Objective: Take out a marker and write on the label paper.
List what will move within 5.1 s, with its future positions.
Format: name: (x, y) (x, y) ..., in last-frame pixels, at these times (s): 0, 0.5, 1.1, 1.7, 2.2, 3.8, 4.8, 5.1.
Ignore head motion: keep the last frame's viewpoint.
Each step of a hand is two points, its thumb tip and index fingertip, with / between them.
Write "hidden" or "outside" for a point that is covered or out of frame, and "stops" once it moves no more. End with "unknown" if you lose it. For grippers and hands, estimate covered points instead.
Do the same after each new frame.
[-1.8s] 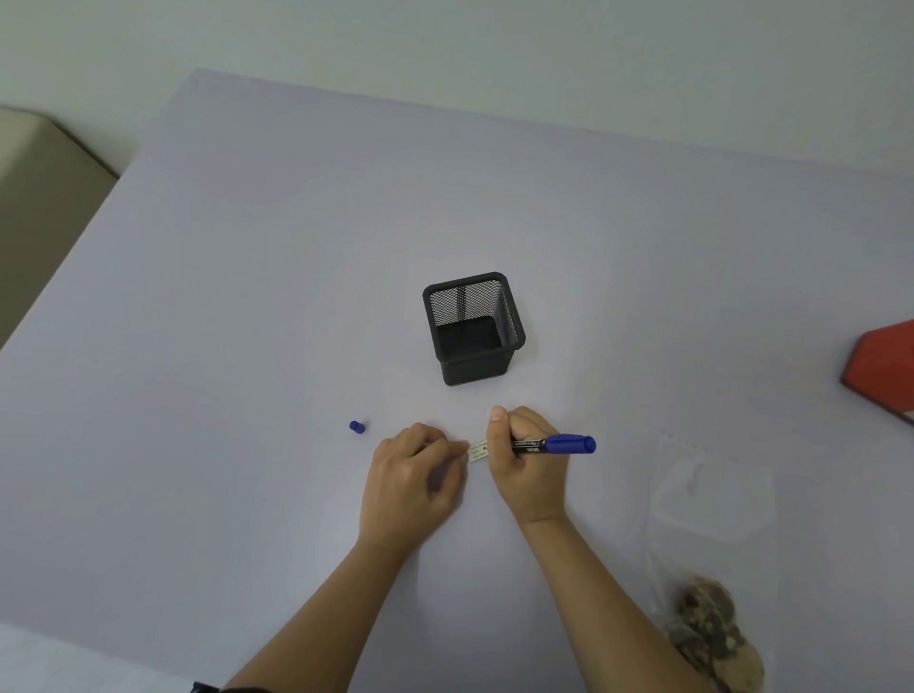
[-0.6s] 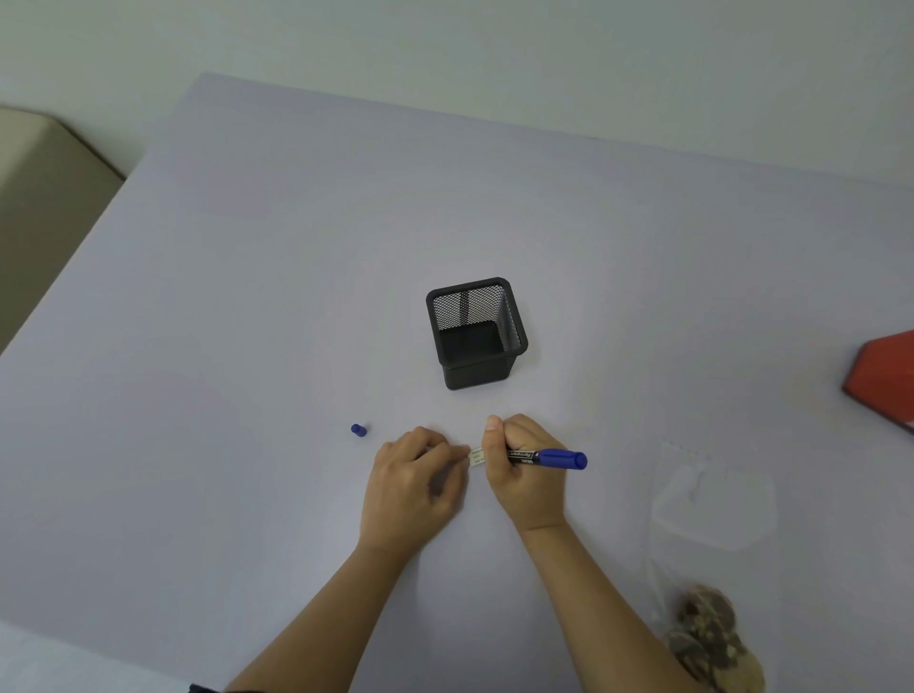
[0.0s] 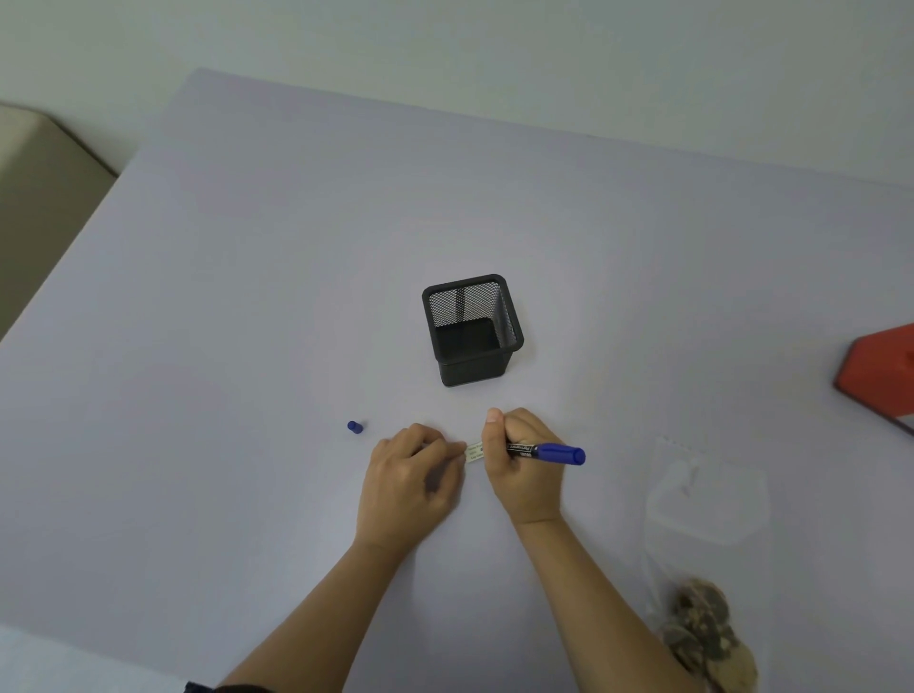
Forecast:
blue marker pen: (536, 451) (530, 451) (534, 453) (536, 451) (538, 452) hidden outside outside
small blue marker cap: (354, 426) (354, 426) (354, 426) (354, 426) (354, 426) hidden hidden (442, 450)

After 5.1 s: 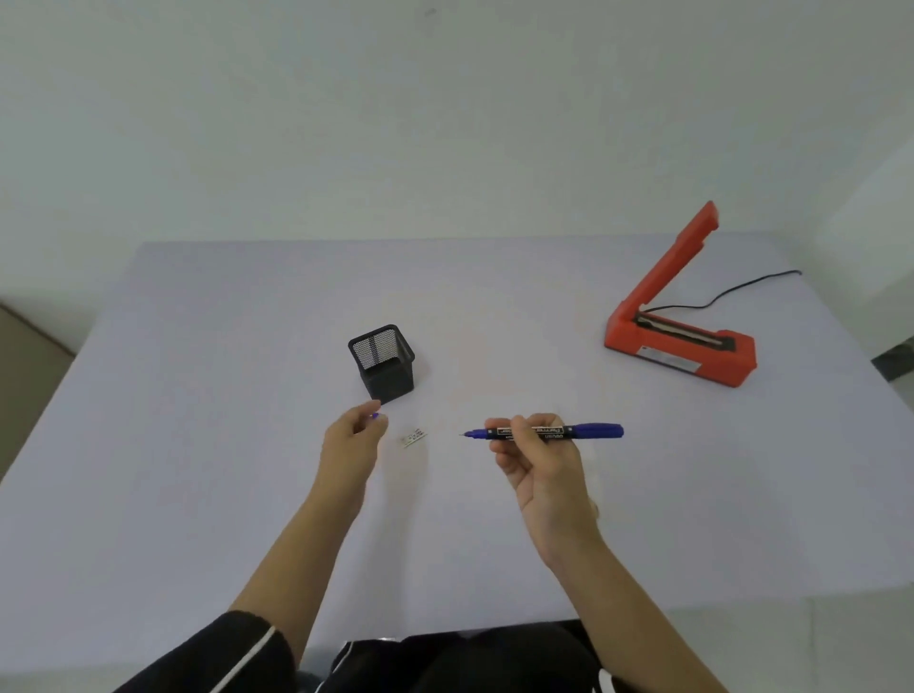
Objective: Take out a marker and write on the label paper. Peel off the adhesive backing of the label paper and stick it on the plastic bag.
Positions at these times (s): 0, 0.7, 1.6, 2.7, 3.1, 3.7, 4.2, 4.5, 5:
blue marker pen: (544, 433) (511, 416) (503, 408) (378, 339) (386, 344) stops
small blue marker cap: (374, 416) (434, 425) (433, 420) hidden hidden hidden hidden hidden hidden
small written label sticker: (413, 437) (413, 437) (413, 437) (413, 437) (413, 437) (410, 438) (402, 416) stops
left hand: (382, 420)/(384, 407) (418, 415)/(427, 415) (426, 404)/(437, 418) (357, 367)/(349, 352) (343, 365)/(347, 363) (402, 444)/(395, 440) (390, 417)/(388, 416) (389, 413)/(390, 396) (393, 421)/(387, 404)
right hand: (512, 416)/(518, 424) (483, 405)/(488, 410) (460, 408)/(472, 413) (372, 324)/(379, 321) (391, 311)/(399, 295) (421, 434)/(418, 423) (410, 415)/(412, 415) (412, 407)/(411, 408) (412, 406)/(410, 407)

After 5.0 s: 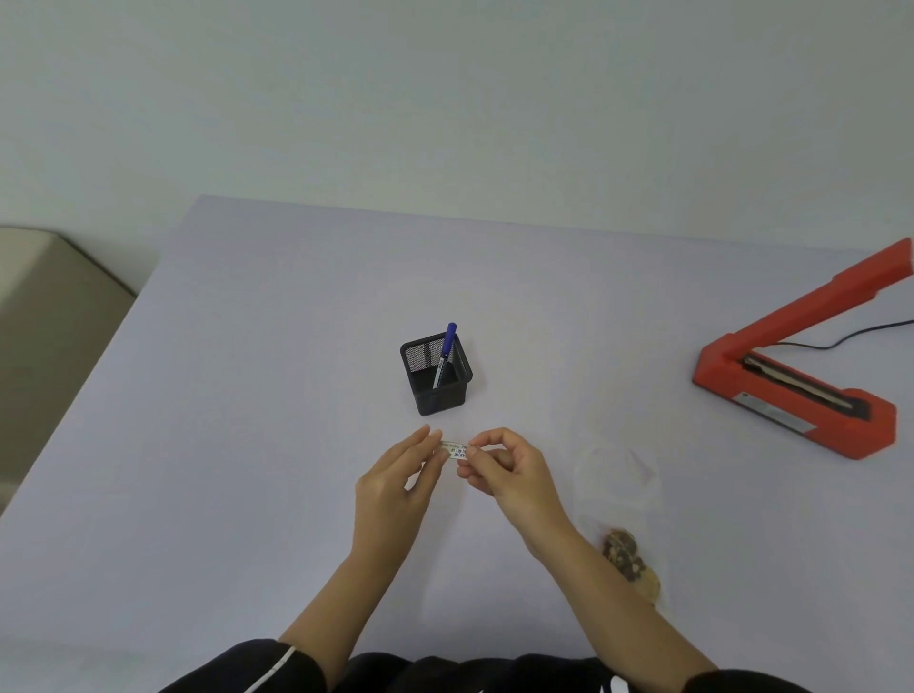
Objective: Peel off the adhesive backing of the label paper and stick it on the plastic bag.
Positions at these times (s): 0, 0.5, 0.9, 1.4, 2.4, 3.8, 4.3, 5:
small written label sticker: (456, 451) (456, 451) (460, 452) (465, 456) (454, 465) (392, 466) (399, 469) (616, 478)
white label backing strip: hidden hidden hidden hidden (463, 472) (441, 449) (443, 454) (449, 453)
left hand: (444, 463)/(439, 438) (447, 460)/(440, 442) (445, 458)/(446, 449) (450, 451)/(449, 450) (442, 455)/(443, 453) (372, 472)/(374, 479) (384, 477)/(386, 481) (593, 473)/(590, 475)
right hand: (468, 447)/(465, 448) (470, 446)/(469, 444) (473, 447)/(472, 445) (476, 453)/(474, 451) (468, 456)/(459, 439) (453, 447)/(455, 446) (466, 439)/(473, 441) (644, 506)/(649, 482)

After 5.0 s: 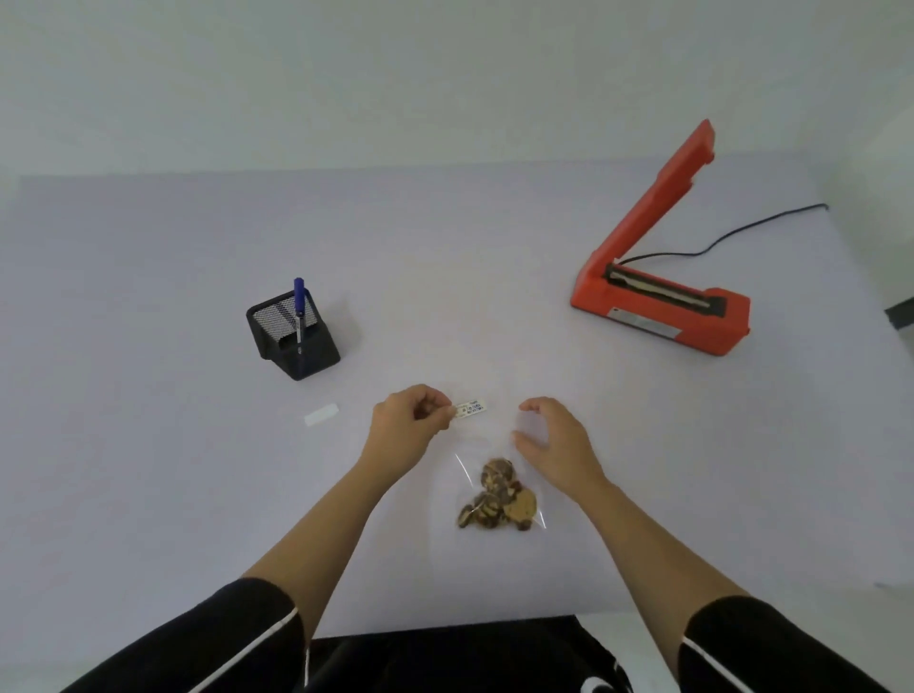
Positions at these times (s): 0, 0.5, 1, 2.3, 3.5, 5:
small written label sticker: (468, 409) (492, 420) (492, 420) (495, 419) (490, 420) (455, 290)
clear plastic bag of cookies: (497, 464) (497, 464) (497, 464) (497, 464) (497, 464) (455, 325)
left hand: (450, 408)/(448, 411) (477, 419)/(474, 419) (479, 415)/(477, 418) (479, 431)/(483, 418) (470, 433)/(471, 412) (415, 349)/(402, 325)
right hand: (515, 432)/(521, 408) (508, 440)/(516, 411) (511, 439)/(506, 418) (511, 438)/(503, 417) (518, 437)/(504, 409) (475, 338)/(493, 306)

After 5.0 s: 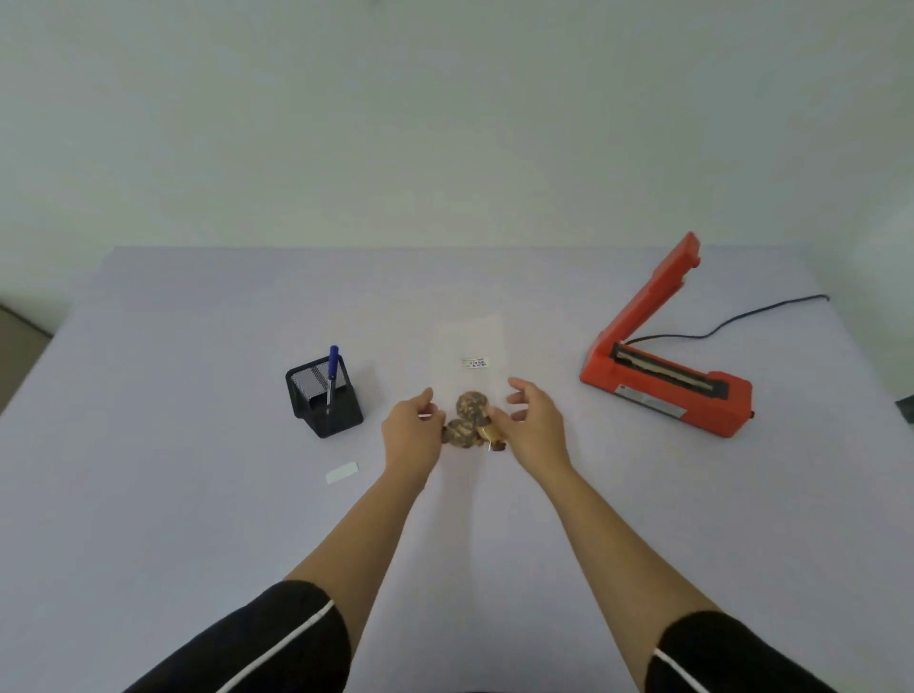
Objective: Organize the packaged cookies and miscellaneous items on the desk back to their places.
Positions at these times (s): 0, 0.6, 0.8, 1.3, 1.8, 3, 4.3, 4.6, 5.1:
blue marker pen: (331, 380) (331, 380) (331, 380) (331, 380) (331, 380) (414, 224) (412, 231) stops
small written label sticker: (474, 363) (464, 280) stops
white label backing strip: (341, 473) (341, 473) (341, 473) (341, 473) (341, 473) (341, 473) (351, 466) (350, 474) outside
clear plastic bag of cookies: (473, 394) (464, 304) stops
black mesh pen holder: (324, 396) (324, 396) (324, 396) (324, 396) (324, 396) (410, 238) stops
left hand: (435, 415)/(425, 392) (433, 311)/(425, 301) (435, 311)/(430, 301) (439, 299)/(418, 282) (363, 358)/(298, 327) (435, 229)/(389, 207) (339, 477)/(337, 476) (333, 488)/(338, 491) outside
right hand: (491, 408)/(509, 379) (477, 305)/(489, 287) (476, 304)/(490, 288) (483, 304)/(503, 295) (438, 428)/(449, 395) (445, 384)/(467, 356) (400, 485)/(418, 452) (402, 478)/(417, 439) outside

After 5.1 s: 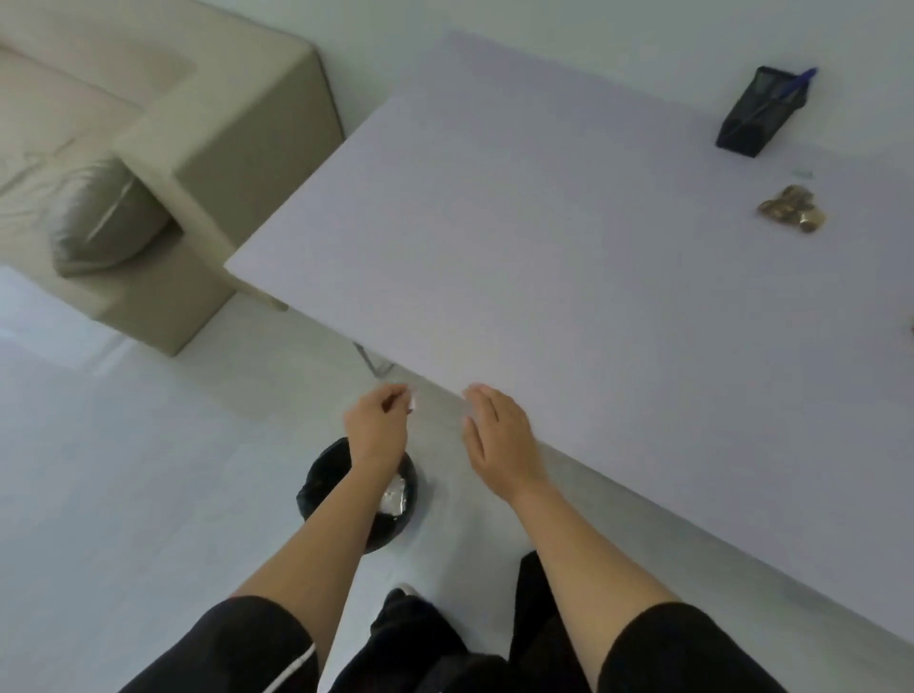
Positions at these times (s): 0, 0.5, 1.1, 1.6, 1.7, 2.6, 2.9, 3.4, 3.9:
white label backing strip: (411, 403) (342, 498) hidden hidden hidden hidden hidden hidden hidden
left hand: (393, 397)/(398, 393) (334, 498)/(339, 498) (363, 503)/(364, 504) (330, 496)/(338, 495) (309, 480)/(320, 486) (737, 312)/(715, 272) outside outside outside
right hand: (458, 423)/(456, 404) (384, 472)/(390, 451) (417, 481)/(419, 475) (376, 471)/(391, 453) (357, 459)/(372, 438) (839, 374)/(891, 362) outside outside outside

